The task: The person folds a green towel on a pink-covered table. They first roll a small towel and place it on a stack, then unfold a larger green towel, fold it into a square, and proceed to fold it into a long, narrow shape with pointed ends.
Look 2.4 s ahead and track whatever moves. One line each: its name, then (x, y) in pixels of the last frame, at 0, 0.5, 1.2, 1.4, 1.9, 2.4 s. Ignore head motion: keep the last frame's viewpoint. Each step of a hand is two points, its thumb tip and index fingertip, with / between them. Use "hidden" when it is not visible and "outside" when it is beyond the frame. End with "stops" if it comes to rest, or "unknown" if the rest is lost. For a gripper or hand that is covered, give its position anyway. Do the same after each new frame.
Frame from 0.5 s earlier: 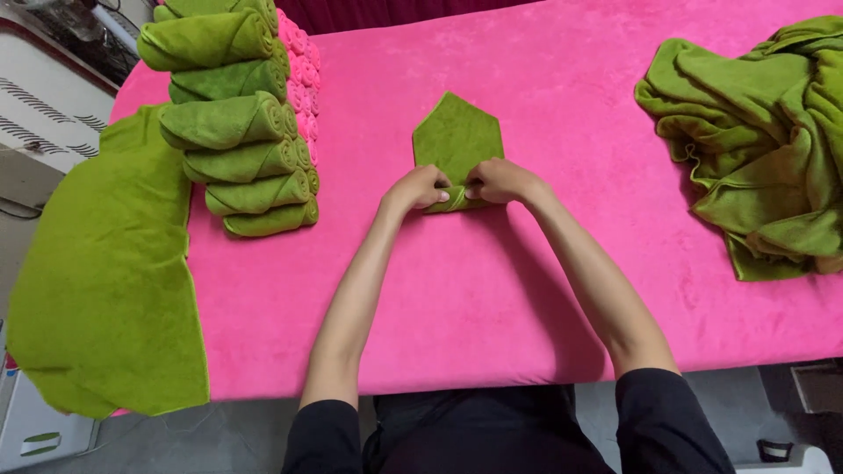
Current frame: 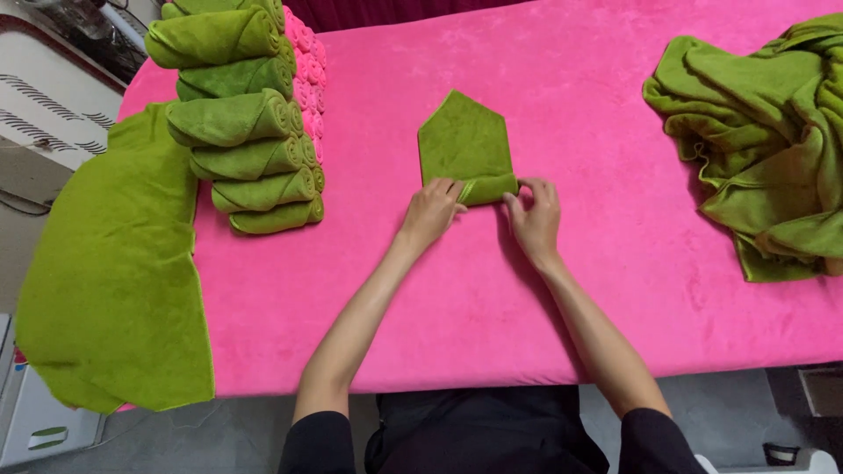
left hand: (463, 209)/(462, 185) (466, 213)/(463, 187) (490, 210)/(507, 187) (491, 207)/(499, 181) (460, 214)/(455, 185) (452, 198)/(453, 181)
right hand: (507, 194)/(518, 181) (519, 186)/(517, 181) (516, 199)/(517, 181) (516, 199)/(508, 182) (478, 203)/(480, 186) (470, 190)/(469, 177)

